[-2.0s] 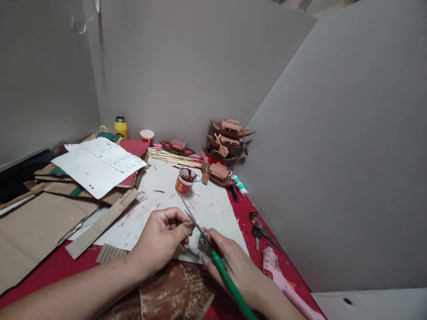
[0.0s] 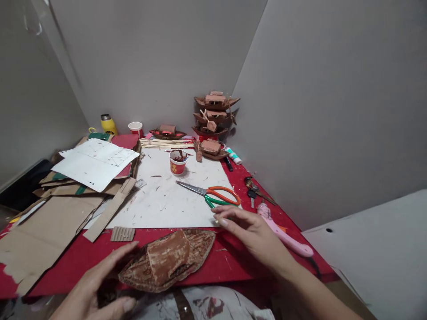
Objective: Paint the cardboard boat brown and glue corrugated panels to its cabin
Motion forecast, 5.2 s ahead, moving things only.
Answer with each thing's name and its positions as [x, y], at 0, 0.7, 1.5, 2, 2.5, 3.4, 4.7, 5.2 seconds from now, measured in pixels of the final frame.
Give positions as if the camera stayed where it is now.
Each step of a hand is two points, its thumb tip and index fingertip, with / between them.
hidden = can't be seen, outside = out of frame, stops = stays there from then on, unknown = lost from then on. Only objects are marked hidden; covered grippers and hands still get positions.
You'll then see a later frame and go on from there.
brown cardboard boat: [168, 260] [149, 258] [172, 202] stops
pink hot glue gun: [274, 228] [274, 228] [274, 228] [274, 228] [274, 228] [258, 225] [204, 208] [221, 201]
tiny wooden stick piece: hidden hidden hidden [186, 230] [178, 229] [166, 206] [170, 210] hidden
left hand: [123, 295]/[129, 247] [117, 286]/[124, 275] [148, 211]/[152, 199] [186, 232]/[191, 211] [183, 226]/[185, 223] [167, 203]/[164, 205] [163, 205]/[168, 204] [170, 210]/[176, 204]
right hand: [218, 220]/[217, 225] [167, 206]/[167, 209] [205, 201]/[204, 204] [191, 220]/[189, 225] [239, 216]/[234, 206] [253, 240]/[235, 226] [205, 222]/[188, 204] [218, 215]/[200, 199]

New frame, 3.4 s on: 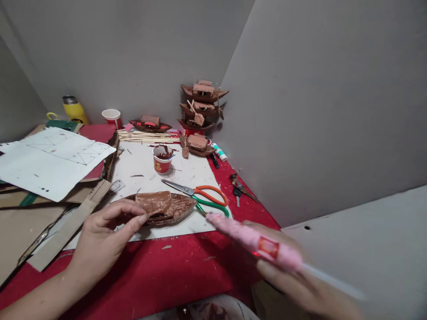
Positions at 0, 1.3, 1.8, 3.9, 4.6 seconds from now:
pink hot glue gun: [257, 242] [190, 218] [211, 209] [234, 200] [234, 206]
tiny wooden stick piece: [147, 216] [152, 218] hidden [160, 215] [160, 215]
left hand: [147, 217]/[144, 219] [143, 216]/[149, 215] [152, 223]/[159, 215] [140, 210]/[143, 206] [137, 216]/[135, 205]
right hand: [250, 259]/[228, 239] [194, 237]/[173, 216] [210, 229]/[188, 209] [232, 204]/[236, 201] [164, 231]/[155, 220]

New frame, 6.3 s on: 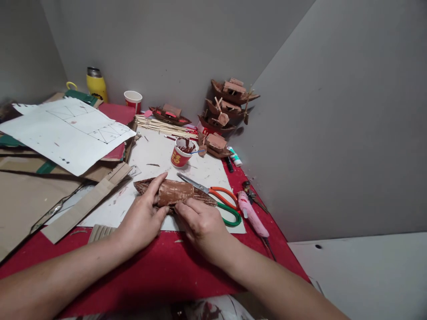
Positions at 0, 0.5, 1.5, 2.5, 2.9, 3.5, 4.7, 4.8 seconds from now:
small corrugated cardboard panel: [101, 234] [101, 234] hidden [110, 248] [193, 246] [203, 220] [188, 211] [180, 200]
left hand: [169, 206]/[167, 173] [169, 206]/[167, 173] [147, 196]/[140, 163] [115, 255]/[108, 259] [210, 260]/[197, 238] [208, 226]/[198, 210] [190, 214]/[179, 205] [180, 202]/[169, 200]
right hand: [181, 213]/[173, 213] [179, 212]/[174, 214] [208, 215]/[210, 225] [213, 237]/[220, 253] [213, 249]/[207, 236] [221, 228]/[221, 227] [235, 220]/[225, 206] [260, 215]/[255, 200]

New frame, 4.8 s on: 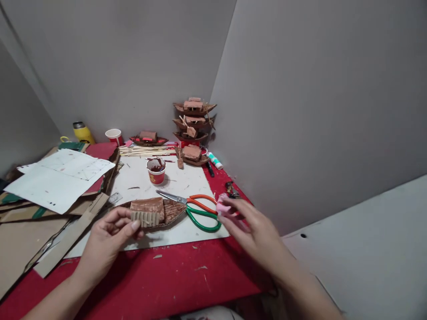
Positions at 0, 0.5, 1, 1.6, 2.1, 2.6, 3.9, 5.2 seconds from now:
pink hot glue gun: [225, 207] [239, 209] [213, 219] [172, 234] [173, 233] [184, 232] hidden [202, 214]
small corrugated cardboard panel: [145, 219] [140, 213] [144, 242] [143, 246] [145, 247] [145, 247] [143, 231] [154, 221]
left hand: [138, 221]/[133, 221] [129, 213]/[128, 214] [134, 238]/[130, 235] [138, 244]/[134, 243] [140, 244]/[137, 243] [140, 244]/[137, 244] [137, 226]/[132, 227] [124, 216]/[119, 210]
right hand: [218, 217]/[216, 204] [243, 216]/[240, 204] unknown

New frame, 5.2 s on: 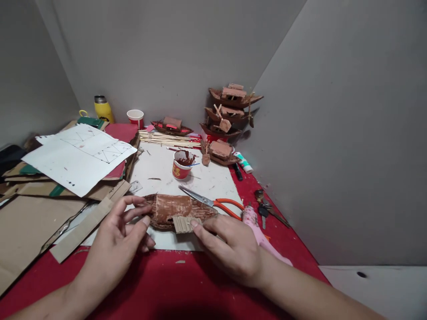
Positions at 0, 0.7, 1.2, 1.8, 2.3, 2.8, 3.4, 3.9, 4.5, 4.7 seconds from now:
small corrugated cardboard panel: [187, 225] [179, 223] [178, 224] stops
left hand: [155, 215]/[144, 203] [168, 209]/[161, 192] [168, 207]/[163, 193] [169, 209]/[163, 193] [170, 210]/[163, 192] [171, 208]/[163, 191] [166, 205]/[163, 192] [166, 205]/[163, 192] [168, 207]/[163, 192] [171, 209]/[164, 191]
right hand: [201, 236]/[190, 230] [192, 234]/[182, 226] [193, 234]/[181, 224] [193, 235]/[179, 226] [193, 233]/[180, 224] [192, 233]/[186, 221] [187, 232]/[179, 225] [185, 234]/[177, 227] [191, 235]/[186, 224] [210, 228]/[203, 218]

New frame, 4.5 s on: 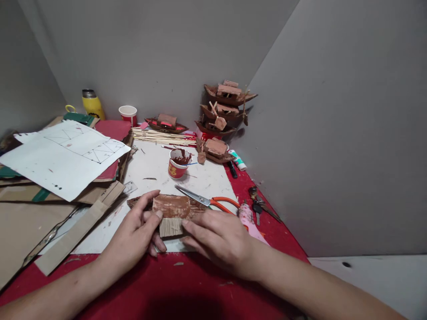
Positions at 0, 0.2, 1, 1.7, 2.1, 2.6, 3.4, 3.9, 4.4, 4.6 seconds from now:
brown cardboard boat: [171, 210] [171, 210] [171, 210] [171, 210] [171, 210] [169, 217] [164, 221] [179, 237] [169, 234] [160, 229]
small corrugated cardboard panel: [171, 227] [173, 227] [171, 226] [168, 226] [172, 228] [172, 228] [145, 213] [152, 215] [143, 214] [141, 205]
left hand: [165, 209]/[159, 193] [169, 212]/[160, 193] [175, 224]/[159, 192] [174, 224]/[159, 192] [157, 222]/[146, 189] [142, 211]/[133, 195] [166, 176]/[163, 178] [142, 203]/[131, 188] [155, 246]/[133, 202] [134, 239]/[125, 195]
right hand: [190, 239]/[184, 228] [210, 230]/[202, 221] [178, 236]/[174, 224] [176, 236]/[171, 222] [226, 241]/[218, 221] [240, 231]/[229, 216] [209, 257]/[197, 236] [222, 269]/[209, 248] [244, 276]/[228, 246] [242, 266]/[226, 238]

